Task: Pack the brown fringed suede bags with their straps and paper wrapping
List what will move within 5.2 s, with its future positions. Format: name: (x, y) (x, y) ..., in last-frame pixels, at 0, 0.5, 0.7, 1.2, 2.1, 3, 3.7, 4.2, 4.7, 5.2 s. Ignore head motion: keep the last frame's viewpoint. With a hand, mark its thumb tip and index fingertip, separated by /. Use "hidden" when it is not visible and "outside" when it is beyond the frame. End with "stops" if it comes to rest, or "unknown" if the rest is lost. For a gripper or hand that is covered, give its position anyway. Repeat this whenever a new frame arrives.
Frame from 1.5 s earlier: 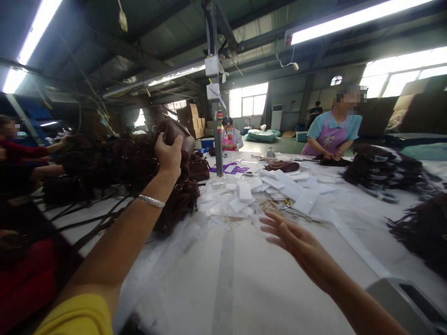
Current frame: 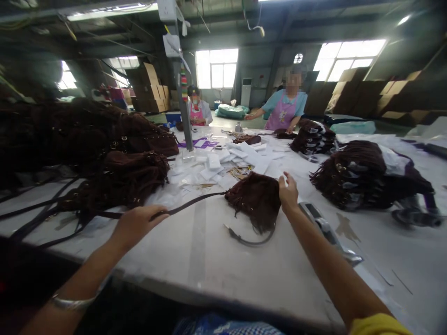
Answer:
brown fringed suede bag with strap: (256, 198) (259, 195) (258, 198) (258, 198) (258, 197) (266, 198) (267, 206) stops
long clear plastic strap sleeve: hidden hidden hidden hidden (153, 206) (204, 275) (202, 306) outside outside (189, 334)
left hand: (167, 213)/(166, 211) (161, 260)/(158, 262) (151, 273)/(150, 275) (168, 288)/(167, 293) (164, 214)/(163, 220) (206, 251)/(207, 250) outside unknown

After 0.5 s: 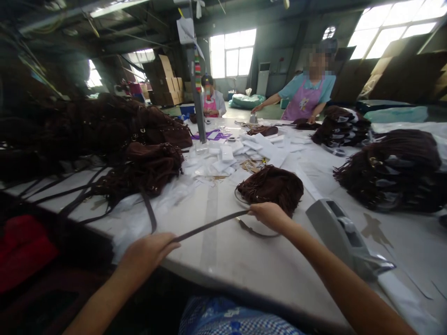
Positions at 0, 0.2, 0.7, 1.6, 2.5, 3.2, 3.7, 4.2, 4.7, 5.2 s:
brown fringed suede bag with strap: (272, 190) (272, 193) (271, 192) (271, 191) (281, 193) (281, 202) stops
long clear plastic strap sleeve: hidden hidden hidden (167, 195) (214, 262) (212, 290) outside outside (199, 313) (174, 322)
left hand: (175, 245)/(172, 246) (166, 255)/(166, 257) (181, 270)/(180, 274) (178, 203)/(177, 209) (217, 241)/(217, 240) outside unknown
right hand: (250, 214)/(249, 217) (239, 228)/(233, 212) (227, 253)/(221, 236) (232, 213)/(233, 221) (228, 236)/(225, 238) (237, 226)/(233, 229) (237, 217)/(236, 218) (229, 233)/(221, 234) (222, 258)/(217, 259) (223, 239)/(212, 238)

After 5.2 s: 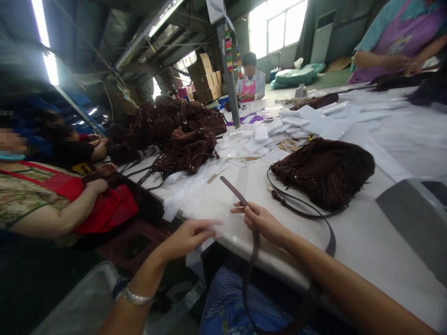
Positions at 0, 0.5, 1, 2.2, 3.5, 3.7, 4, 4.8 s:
brown fringed suede bag with strap: (325, 172) (325, 173) (325, 175) (318, 175) (316, 176) (306, 180) (299, 183) (301, 183)
long clear plastic strap sleeve: (197, 261) (214, 263) (222, 226) (177, 220) (196, 235) (185, 233) (169, 237) (172, 285)
left hand: (216, 233)/(221, 227) (225, 235)/(225, 230) (224, 218)/(221, 214) (182, 215)/(178, 213) (218, 230)/(217, 225) (215, 231)/(215, 226) (196, 226)/(193, 223) (204, 242)/(203, 252)
right hand: (244, 206)/(235, 206) (240, 218)/(243, 217) (241, 215)/(235, 212) (237, 227)/(246, 241) (230, 237)/(224, 212) (224, 245)/(217, 213) (232, 227)/(221, 208) (239, 246)/(229, 236)

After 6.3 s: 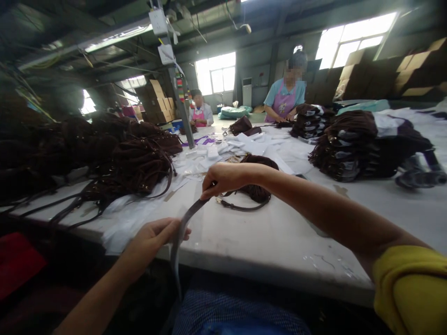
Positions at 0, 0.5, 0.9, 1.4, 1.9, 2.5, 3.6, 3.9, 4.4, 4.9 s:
brown fringed suede bag with strap: (255, 175) (255, 173) (248, 172) (245, 175) (240, 179) (247, 173) (239, 176) (235, 178) stops
long clear plastic strap sleeve: (176, 256) (140, 265) (162, 259) (162, 265) (136, 253) (148, 248) (165, 238) (166, 236) (168, 229) (174, 224)
left hand: (180, 220)/(188, 228) (163, 218)/(164, 230) (160, 199)/(173, 198) (166, 237)/(170, 242) (166, 199)/(167, 204) (173, 207)/(171, 216) (181, 208)/(178, 222) (183, 208)/(183, 221) (193, 206)/(191, 218) (195, 197)/(196, 207)
right hand: (202, 201)/(209, 201) (209, 209)/(213, 212) (188, 214)/(193, 216) (196, 211)/(201, 213) (190, 199)/(199, 203) (204, 202)/(207, 206) (194, 208)/(197, 210) (199, 205)/(202, 209) (207, 205)/(207, 209) (202, 197)/(210, 200)

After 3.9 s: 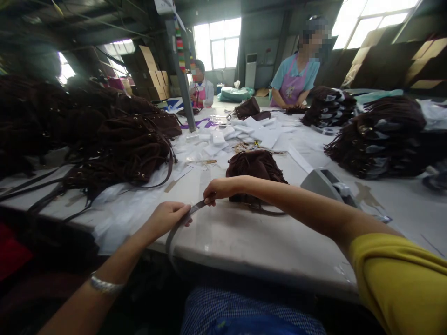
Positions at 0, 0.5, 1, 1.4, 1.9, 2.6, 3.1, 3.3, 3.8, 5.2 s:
long clear plastic strap sleeve: (172, 240) (174, 230) (182, 226) (180, 227) (187, 232) (180, 219) (183, 228) (175, 225) (179, 230) (189, 216)
left hand: (192, 206)/(191, 220) (203, 203)/(200, 216) (207, 193)/(206, 204) (207, 190)/(203, 205) (184, 216)/(196, 231) (188, 208)/(188, 221) (202, 199)/(197, 214) (194, 205)/(188, 218) (202, 208)/(198, 216) (204, 210)/(201, 215)
right hand: (210, 201)/(212, 205) (218, 201)/(218, 205) (215, 193)/(223, 196) (216, 193)/(218, 198) (213, 193)/(223, 197) (215, 186)/(228, 188) (208, 199)/(214, 204) (232, 201)/(222, 198) (226, 201)/(225, 201) (227, 206)/(219, 200)

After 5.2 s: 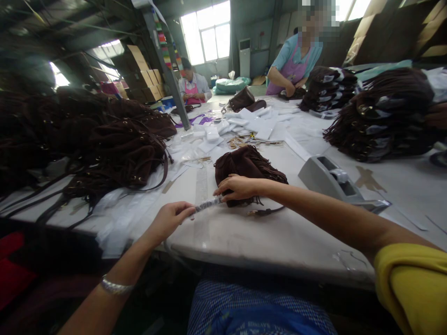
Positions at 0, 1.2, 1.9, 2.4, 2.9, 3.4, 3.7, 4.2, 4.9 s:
brown fringed suede bag with strap: (248, 171) (272, 166) (280, 159) (276, 157) (275, 157) (275, 157) (273, 158) stops
long clear plastic strap sleeve: (183, 216) (218, 226) (220, 217) (217, 206) (234, 216) (234, 220) (227, 217) (224, 232) (219, 262)
left hand: (196, 208)/(195, 214) (211, 180)/(215, 181) unknown
right hand: (221, 203)/(213, 197) (226, 259)/(215, 229) (317, 244)/(298, 228) (295, 232)/(280, 225) (368, 255)/(363, 235) (315, 238)/(308, 230) (305, 237)/(297, 230) (315, 237)/(308, 236) (283, 247)/(272, 246)

